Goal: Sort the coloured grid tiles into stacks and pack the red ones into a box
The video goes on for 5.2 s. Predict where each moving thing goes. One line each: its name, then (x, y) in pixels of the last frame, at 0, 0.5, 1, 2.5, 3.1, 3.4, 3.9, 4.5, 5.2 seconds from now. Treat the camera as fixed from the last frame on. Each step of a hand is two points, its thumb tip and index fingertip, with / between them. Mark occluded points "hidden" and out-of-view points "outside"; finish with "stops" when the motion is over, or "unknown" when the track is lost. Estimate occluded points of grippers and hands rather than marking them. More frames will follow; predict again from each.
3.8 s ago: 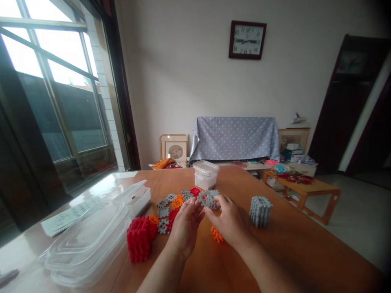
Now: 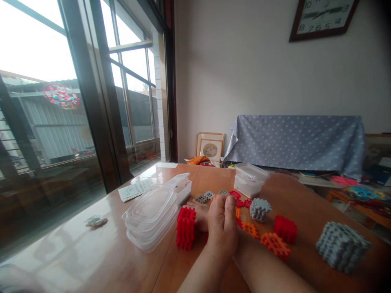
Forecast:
orange grid tile: hidden hidden (236, 204) (280, 239) (284, 238) (286, 235) (281, 243) stops
orange grid tile: hidden hidden hidden hidden hidden hidden hidden (228, 226) (245, 220)
left hand: (231, 200)/(237, 205) (232, 199)/(238, 205) (226, 197)/(229, 198) (267, 223)/(258, 219) (271, 230)/(263, 223) (260, 223)/(253, 218) (245, 216)/(241, 213) (227, 235)/(230, 225) (250, 214)/(244, 217)

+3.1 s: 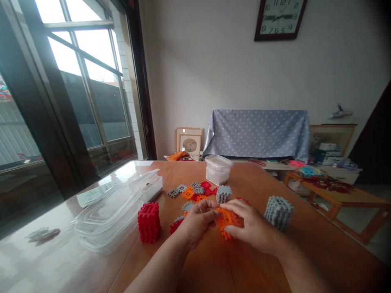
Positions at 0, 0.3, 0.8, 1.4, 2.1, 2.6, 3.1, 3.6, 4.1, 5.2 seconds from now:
orange grid tile: hidden hidden hidden (192, 215) (201, 207) (225, 211) (231, 217) (231, 220) (231, 220) hidden
orange grid tile: (214, 214) (214, 214) (214, 214) (214, 214) (214, 214) (214, 214) (214, 214) (214, 214) (215, 215) (230, 212)
left hand: (221, 212)/(217, 208) (214, 207)/(210, 204) (203, 204)/(201, 202) (190, 223)/(194, 214) (205, 201)/(202, 204) (218, 209)/(213, 207) (215, 215)/(213, 211) (209, 222)/(215, 208) (213, 220)/(217, 210) (227, 222)/(222, 192)
right hand: (228, 227)/(219, 206) (237, 224)/(229, 206) (236, 232)/(227, 211) (233, 219)/(228, 204) (231, 213)/(225, 199) (227, 220)/(220, 198) (238, 226)/(230, 207) (237, 212)/(230, 201) (238, 205)/(232, 197) (237, 220)/(225, 202)

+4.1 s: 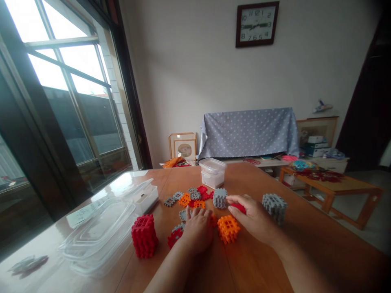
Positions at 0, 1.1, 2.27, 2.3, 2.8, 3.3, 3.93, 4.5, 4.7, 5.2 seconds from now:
orange grid tile: (213, 220) (226, 215) (230, 224) (230, 224) (228, 223) stops
left hand: (211, 226)/(214, 214) (223, 227)/(215, 197) (226, 246)/(218, 208) (225, 245)/(218, 208) (223, 243)/(220, 210) (223, 246)/(219, 209) (224, 244)/(219, 210) (229, 241)/(222, 221) (229, 241)/(222, 226) (229, 240)/(222, 225)
right hand: (232, 208)/(226, 200) (233, 223)/(220, 206) (245, 226)/(244, 228) (245, 226)/(244, 228) (240, 225)/(239, 226) (238, 225)/(238, 225) (236, 225)/(237, 226) (234, 234)/(230, 217) (231, 236)/(227, 221) (232, 236)/(226, 214)

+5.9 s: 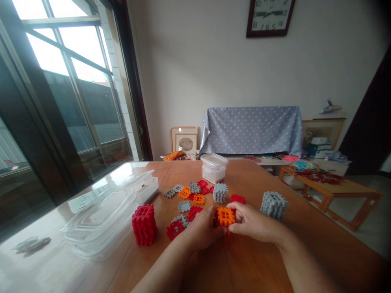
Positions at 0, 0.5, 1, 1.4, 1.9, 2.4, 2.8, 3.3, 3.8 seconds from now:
grey grid tile: (181, 221) (181, 221) (181, 221) (181, 221) (181, 221) (196, 233) (197, 234) (198, 237) (198, 237)
left hand: (227, 232)/(220, 221) (227, 229)/(222, 217) (209, 200)/(211, 210) (213, 200)/(222, 207) (212, 201)/(222, 207) (201, 205)/(201, 199) (203, 210)/(201, 210) (194, 209)/(193, 201) (196, 212)/(199, 198)
right hand: (231, 229)/(227, 215) (231, 224)/(228, 211) (234, 205)/(241, 222) (230, 209)/(238, 228) (230, 205)/(237, 224) (231, 198)/(234, 213) (230, 198)/(232, 211) stops

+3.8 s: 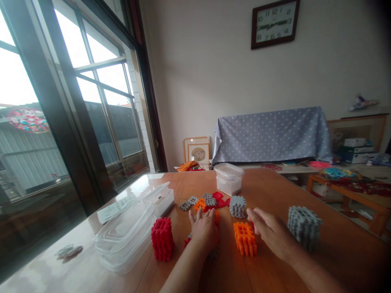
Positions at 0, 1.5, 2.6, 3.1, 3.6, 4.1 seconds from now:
orange grid tile: (216, 216) (214, 218) (242, 221) (240, 220) (237, 221) (245, 222)
left hand: (214, 226)/(216, 210) (208, 220)/(212, 215) (236, 218)/(233, 215) (231, 213)/(232, 213) (230, 217)/(230, 216) (229, 222)/(229, 219)
right hand: (249, 211)/(253, 226) (251, 212)/(252, 223) (250, 216)/(248, 216) (250, 218)/(246, 210) (247, 233)/(241, 208) (252, 234)/(246, 215)

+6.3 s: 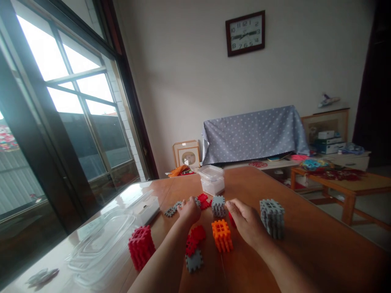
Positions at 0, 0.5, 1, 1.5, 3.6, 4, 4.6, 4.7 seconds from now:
left hand: (197, 209)/(197, 202) (189, 198)/(189, 195) unknown

